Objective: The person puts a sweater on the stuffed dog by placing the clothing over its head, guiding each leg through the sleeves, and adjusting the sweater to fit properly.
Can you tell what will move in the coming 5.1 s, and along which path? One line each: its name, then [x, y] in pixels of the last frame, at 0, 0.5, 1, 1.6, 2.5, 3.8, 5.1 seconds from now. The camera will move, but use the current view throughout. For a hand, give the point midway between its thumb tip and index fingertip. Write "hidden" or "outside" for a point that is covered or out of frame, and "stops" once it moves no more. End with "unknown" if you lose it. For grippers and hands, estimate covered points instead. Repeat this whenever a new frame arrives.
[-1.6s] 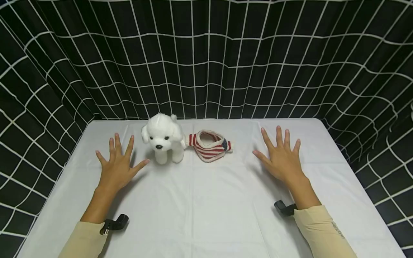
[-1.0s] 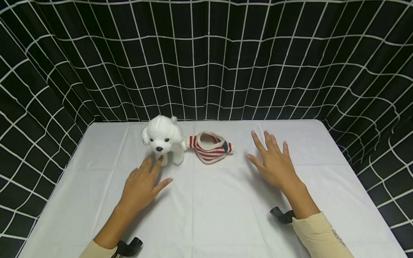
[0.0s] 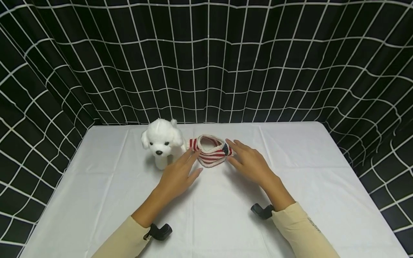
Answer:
red and white striped sweater: [210, 150] [211, 152] [212, 152] [213, 154] [200, 145] [163, 133] [162, 132]
left hand: [209, 156] [212, 148] [210, 145] [212, 145] [195, 142] [161, 128] [142, 124]
right hand: [233, 147] [229, 146] [231, 149] [233, 148] [222, 135] [187, 119] [192, 137]

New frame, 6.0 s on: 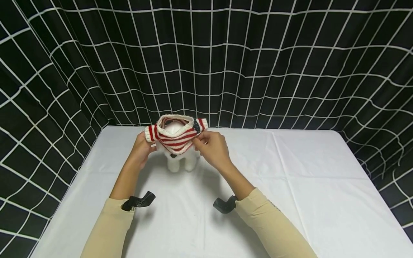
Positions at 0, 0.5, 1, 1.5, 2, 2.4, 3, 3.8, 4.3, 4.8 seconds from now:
red and white striped sweater: [176, 135] [176, 136] [176, 140] [176, 139] [175, 138] [177, 147] stops
left hand: [173, 132] [172, 133] [170, 138] [171, 143] [177, 146] [178, 148] [178, 149] [176, 151] [171, 147] [164, 133]
right hand: [205, 140] [210, 144] [209, 152] [208, 144] [191, 150] [191, 166] [206, 148] [211, 152] [215, 147] [210, 132]

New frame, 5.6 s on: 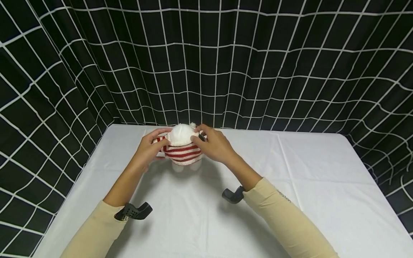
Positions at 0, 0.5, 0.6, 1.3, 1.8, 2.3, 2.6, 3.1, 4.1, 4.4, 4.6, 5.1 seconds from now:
red and white striped sweater: [183, 152] [183, 154] [184, 155] [186, 159] [186, 161] [183, 157] [181, 158] [181, 160] [186, 164] stops
left hand: [182, 135] [184, 137] [184, 138] [185, 142] [185, 143] [180, 143] [189, 151] [194, 158] [191, 162] [177, 148] stops
right hand: [204, 134] [206, 136] [206, 137] [208, 141] [209, 143] [205, 131] [195, 133] [197, 134] [201, 135] [212, 139] [211, 142] [214, 144]

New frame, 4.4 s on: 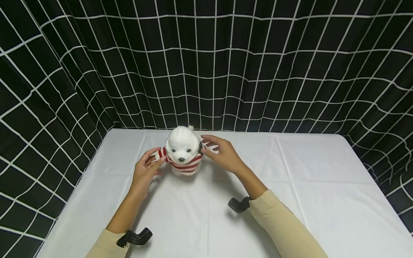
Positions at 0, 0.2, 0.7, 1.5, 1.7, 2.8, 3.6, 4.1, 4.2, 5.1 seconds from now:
white stuffed dog: [183, 149] [183, 149] [184, 149] [183, 149] [184, 149] [205, 165] [219, 177] [221, 178] [220, 178] [229, 180]
red and white striped sweater: [185, 166] [185, 166] [186, 165] [186, 165] [186, 165] [206, 173] [218, 165] stops
left hand: [176, 151] [178, 151] [178, 151] [180, 148] [183, 149] [202, 151] [214, 155] [209, 157] [210, 158] [216, 168]
right hand: [211, 142] [210, 145] [213, 146] [213, 146] [209, 147] [225, 155] [240, 158] [240, 161] [241, 160] [234, 155]

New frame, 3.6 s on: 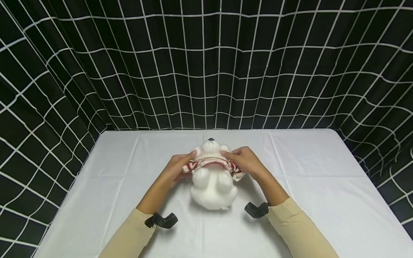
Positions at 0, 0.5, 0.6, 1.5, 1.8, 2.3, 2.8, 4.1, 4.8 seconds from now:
white stuffed dog: [212, 176] [214, 176] [214, 176] [222, 178] [220, 178] [218, 179] [216, 180] stops
red and white striped sweater: [212, 163] [213, 161] [213, 161] [211, 163] [209, 161] [208, 162] [206, 163] [203, 164] [203, 165]
left hand: [207, 154] [203, 156] [203, 157] [208, 167] [215, 165] [208, 161] [208, 161] [203, 162] [210, 169]
right hand: [233, 156] [234, 159] [234, 158] [227, 153] [224, 153] [220, 160] [215, 159] stops

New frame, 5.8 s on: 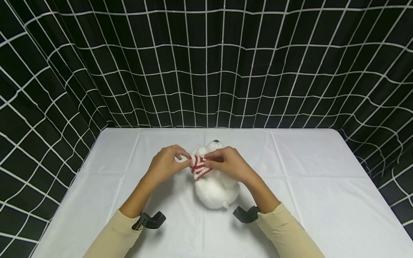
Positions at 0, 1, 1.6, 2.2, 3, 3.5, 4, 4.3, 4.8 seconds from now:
red and white striped sweater: [201, 167] [201, 169] [204, 169] [204, 170] [203, 170] [207, 169] stops
left hand: [203, 157] [204, 163] [204, 163] [204, 166] [204, 162] [204, 161] [209, 164] [208, 162] [206, 161]
right hand: [214, 158] [212, 163] [223, 166] [222, 166] [220, 170] [228, 168] [227, 169] [219, 161] [221, 164]

